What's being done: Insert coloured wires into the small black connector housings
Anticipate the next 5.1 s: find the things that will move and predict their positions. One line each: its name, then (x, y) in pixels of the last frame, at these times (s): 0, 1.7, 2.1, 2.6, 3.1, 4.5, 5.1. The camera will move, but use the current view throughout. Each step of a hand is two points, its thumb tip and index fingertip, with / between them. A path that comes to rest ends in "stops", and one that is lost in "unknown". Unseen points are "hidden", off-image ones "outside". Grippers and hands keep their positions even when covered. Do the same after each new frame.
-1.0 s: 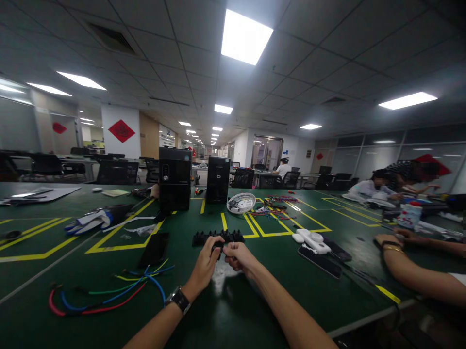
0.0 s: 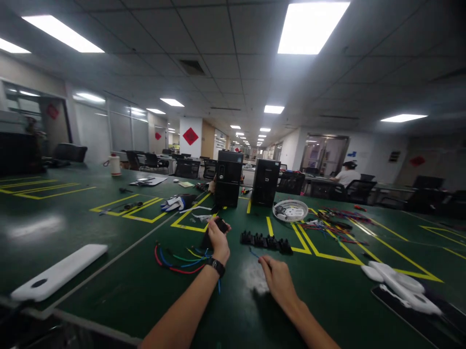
small black connector housing: (221, 225) (287, 248) (287, 247) (287, 247) (287, 247) (243, 240) (249, 243)
small black connector housing: (246, 238) (293, 249) (299, 249) stops
small black connector housing: (258, 240) (302, 250) (314, 252) stops
small black connector housing: (271, 243) (310, 251) (329, 255) stops
small black connector housing: (285, 247) (318, 251) (345, 259) stops
red wire: (175, 270) (175, 270) (175, 270) (194, 277) (306, 302) (286, 274) (289, 269)
green wire: (186, 260) (186, 260) (186, 260) (190, 272) (326, 304) (355, 303) (355, 303)
yellow wire: (195, 254) (195, 254) (195, 254) (227, 258) (330, 298) (357, 294) (357, 294)
blue wire: (219, 284) (219, 284) (219, 284) (235, 265) outside (386, 332) (386, 332)
left hand: (214, 221)/(222, 219) (286, 248)/(285, 231) (189, 243)/(207, 229) (167, 291)/(182, 265) (279, 273)/(291, 249) (251, 249)/(244, 228) (251, 255)/(252, 234)
right hand: (256, 259)/(253, 267) (328, 243)/(320, 236) (232, 279)/(227, 251) (205, 277)/(198, 273) (355, 307)/(339, 305) (249, 240)/(253, 244) (251, 243)/(255, 251)

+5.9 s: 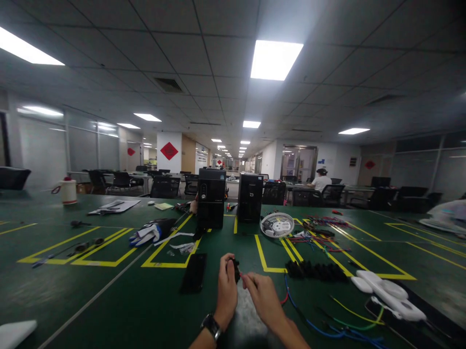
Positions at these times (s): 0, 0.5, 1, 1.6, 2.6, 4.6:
small black connector housing: (235, 269) (223, 241) (242, 261) (239, 266) stops
small black connector housing: (293, 269) (293, 269) (290, 269) (256, 275) (257, 272) (215, 242)
red wire: (284, 302) (210, 307) (172, 327) stops
blue wire: (299, 310) (299, 310) (299, 310) hidden (313, 306) (295, 304)
left hand: (227, 257)/(231, 255) (215, 227)/(220, 226) (246, 249)/(243, 257) (253, 264)/(259, 269) (255, 267)/(259, 260) (213, 237)/(207, 228)
right hand: (243, 279)/(242, 296) (221, 289)/(211, 275) (290, 273)/(292, 266) (261, 278)/(260, 267) (259, 270)/(264, 279) (249, 284)/(248, 296)

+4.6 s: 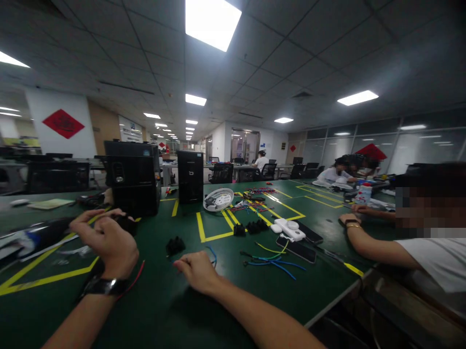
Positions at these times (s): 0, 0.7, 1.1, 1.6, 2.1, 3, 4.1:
small black connector housing: (125, 226) (183, 240) (195, 235) (189, 238) (185, 239) stops
small black connector housing: (240, 230) (240, 230) (240, 230) (240, 230) (228, 236) (188, 257) (181, 253)
blue wire: (213, 256) (55, 332) stops
blue wire: (288, 264) (288, 264) (288, 264) (288, 264) hidden hidden (194, 253)
left hand: (119, 220)/(107, 210) (178, 218)/(180, 222) (179, 244)/(176, 236) (173, 247)/(175, 229) (193, 248)/(192, 236) (188, 252)/(192, 243) (194, 266)/(194, 239)
right hand: (177, 257)/(176, 269) (187, 248)/(187, 225) (201, 238)/(199, 232) (200, 236)/(200, 220) unknown

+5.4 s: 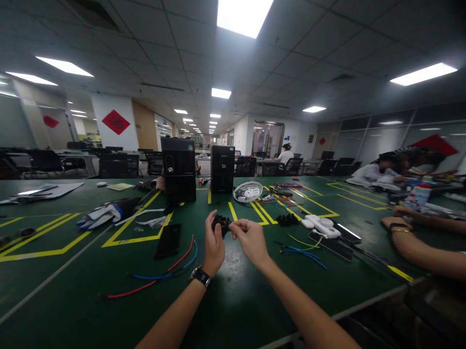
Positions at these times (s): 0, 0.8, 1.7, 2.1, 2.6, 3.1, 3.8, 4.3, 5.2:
small black connector housing: (221, 225) (210, 222) (238, 224) stops
small black connector housing: (282, 220) (282, 220) (282, 220) (262, 230) (233, 244) (233, 245) (234, 240) stops
blue wire: (231, 225) hidden hidden (185, 268) stops
blue wire: (297, 253) (297, 253) (297, 253) (297, 253) (297, 253) (289, 248) (247, 237) (234, 236) (238, 243)
left hand: (218, 226)/(216, 214) (201, 216)/(205, 207) (226, 244)/(232, 236) (243, 246)/(247, 239) (231, 235)/(232, 230) (232, 237)/(234, 235) (228, 233)/(232, 228) (225, 231)/(226, 227) (234, 232)/(233, 226)
right hand: (233, 227)/(231, 234) (219, 243)/(216, 229) (244, 224)/(241, 211) (271, 224)/(267, 220) (256, 236)/(248, 234) (298, 251)/(292, 251) (251, 237)/(250, 239) (235, 239)/(235, 244) (238, 242)/(237, 253)

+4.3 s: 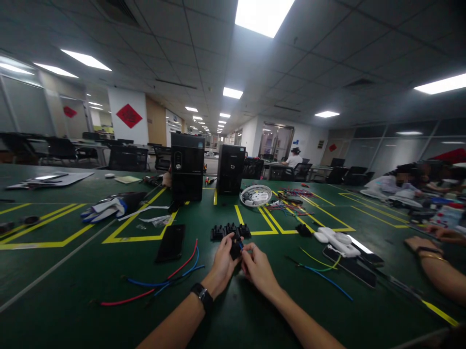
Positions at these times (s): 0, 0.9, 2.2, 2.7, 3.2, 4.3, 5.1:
small black connector housing: (236, 248) (238, 247) (195, 226) (244, 251) (256, 227) stops
small black connector housing: (304, 230) (304, 230) (304, 230) (304, 230) (304, 230) (241, 253) (240, 251)
green wire: (320, 269) (320, 269) (320, 269) (320, 269) hidden (341, 267) (291, 269)
blue wire: (242, 247) (246, 255) (230, 248) (198, 276) stops
left hand: (231, 238)/(233, 234) (242, 241)/(240, 234) (189, 217)/(194, 212) (235, 234)/(237, 232) (252, 257)/(255, 246) (243, 244)/(247, 244) (236, 241)/(238, 239)
right hand: (243, 249)/(242, 254) (245, 253)/(243, 264) (232, 256)/(226, 266) (246, 261)/(241, 236) (258, 235)/(253, 222) (294, 252)/(291, 246) (254, 248)/(250, 245)

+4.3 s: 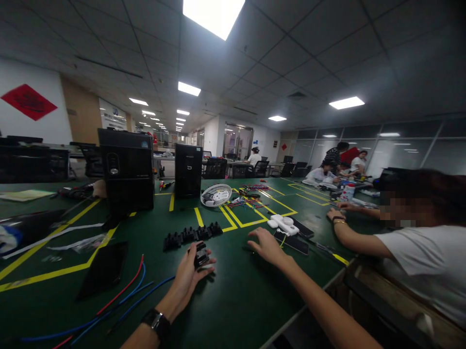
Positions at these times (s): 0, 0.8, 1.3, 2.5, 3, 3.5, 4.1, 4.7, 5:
small black connector housing: (201, 256) (197, 255) (198, 255) (183, 250) (179, 245) (174, 240) (233, 224) stops
green wire: (281, 244) (240, 258) (240, 260) (242, 266) (200, 229) (168, 289) stops
blue wire: (275, 258) (275, 258) (275, 258) (275, 258) (275, 258) (275, 258) (275, 258) (275, 258) (260, 251)
left hand: (198, 246)/(203, 245) (191, 245)/(194, 242) (193, 246)/(195, 240) (187, 242)/(179, 234) unknown
right hand: (248, 242)/(246, 237) (209, 247)/(205, 246) (204, 250)/(201, 251) (203, 264)/(200, 266) (213, 237)/(207, 244) (182, 266)/(190, 231) (232, 232)/(229, 219) (255, 234)/(252, 225) (260, 256)/(256, 240)

